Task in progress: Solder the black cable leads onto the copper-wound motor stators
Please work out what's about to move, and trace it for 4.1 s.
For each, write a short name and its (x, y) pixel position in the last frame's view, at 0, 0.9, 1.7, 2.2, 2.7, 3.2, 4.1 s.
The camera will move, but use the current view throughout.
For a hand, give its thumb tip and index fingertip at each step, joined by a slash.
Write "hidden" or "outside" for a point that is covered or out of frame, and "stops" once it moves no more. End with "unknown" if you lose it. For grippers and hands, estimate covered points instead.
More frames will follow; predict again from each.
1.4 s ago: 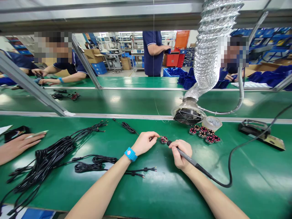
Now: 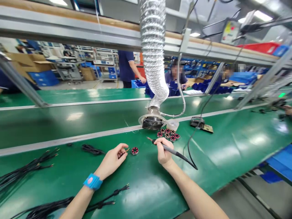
grey soldering iron: (167, 148) (171, 155) (139, 152) (142, 148) (141, 148) (139, 150) (136, 152)
left hand: (128, 152)/(128, 149) (127, 159)/(125, 160) (127, 152)/(128, 155) (127, 149)/(128, 153) (128, 151)/(127, 155) (128, 151)/(128, 155) (128, 151)/(127, 149)
right hand: (158, 142)/(155, 145) (164, 148)/(161, 146) (132, 152)/(130, 145) (135, 147)/(133, 141) (135, 147)/(132, 143) (134, 148)/(131, 144) (130, 151)/(127, 146)

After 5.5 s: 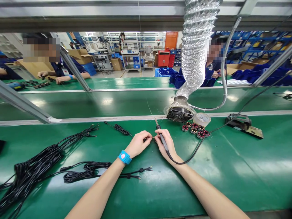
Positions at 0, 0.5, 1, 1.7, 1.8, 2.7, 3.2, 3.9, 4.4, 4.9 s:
grey soldering iron: (163, 140) (164, 140) (159, 139) (158, 142) (158, 142) (161, 139) (178, 140) (175, 142) (175, 142) (178, 141)
right hand: (158, 137)/(156, 132) (159, 138)/(156, 133) (156, 138)/(151, 133) (156, 140)/(148, 135) (156, 140)/(148, 135) (157, 139)/(153, 133) (167, 135)/(164, 138) (165, 139)/(161, 142) (164, 138)/(161, 142) (168, 136)/(164, 139)

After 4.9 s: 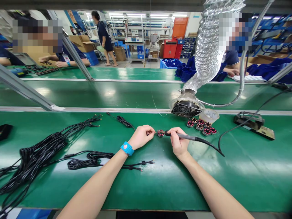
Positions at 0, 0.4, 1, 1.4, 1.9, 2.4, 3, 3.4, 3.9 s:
grey soldering iron: (183, 136) (182, 136) (183, 136) (183, 136) (171, 134) (166, 134) (168, 132) (168, 136) (164, 135)
right hand: (172, 131)/(168, 134) (170, 131)/(167, 135) (173, 131)/(169, 134) (173, 131)/(169, 133) (165, 130)/(164, 125) (161, 136)/(159, 124) (163, 133)/(162, 123) (160, 134)/(160, 125) (159, 135)/(158, 126)

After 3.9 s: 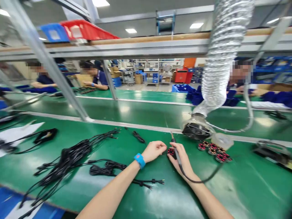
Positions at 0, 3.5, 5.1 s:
copper-wound motor stator: (171, 151) (143, 117) (95, 119)
small bundled black cable: (138, 137) (141, 133) (89, 110)
left hand: (168, 148)/(168, 150) (150, 120)/(150, 120) unknown

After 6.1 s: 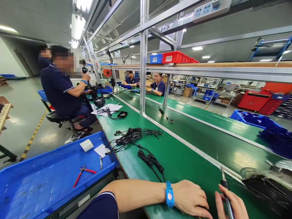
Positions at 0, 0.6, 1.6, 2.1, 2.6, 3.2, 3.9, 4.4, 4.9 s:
grey soldering iron: (227, 200) (229, 207) (230, 209) (229, 201) (228, 203) (229, 203) (228, 207) stops
pair of coiled black cables: (150, 161) (150, 161) (150, 165) (148, 166) (140, 158) stops
left hand: outside/(207, 209) (191, 177)/(186, 175) (149, 155)/(145, 160) (150, 159)/(149, 155) (148, 159)/(147, 151) (143, 133)/(142, 132) (144, 123)/(143, 126) (146, 131)/(145, 132) (145, 133)/(146, 133)

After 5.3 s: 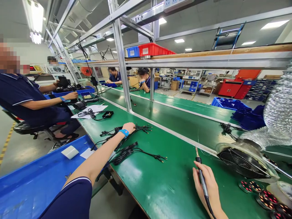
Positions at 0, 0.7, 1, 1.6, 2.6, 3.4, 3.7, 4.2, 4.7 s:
long black cable: hidden (118, 137) (118, 137) (112, 138) (125, 149) stops
left hand: (135, 129)/(135, 129) (134, 130)/(132, 130) (129, 124)/(129, 123) (120, 112)/(121, 110) (129, 139)/(128, 143) (129, 140)/(125, 145) (130, 138)/(123, 143) (138, 126)/(138, 126) (138, 126)/(138, 127)

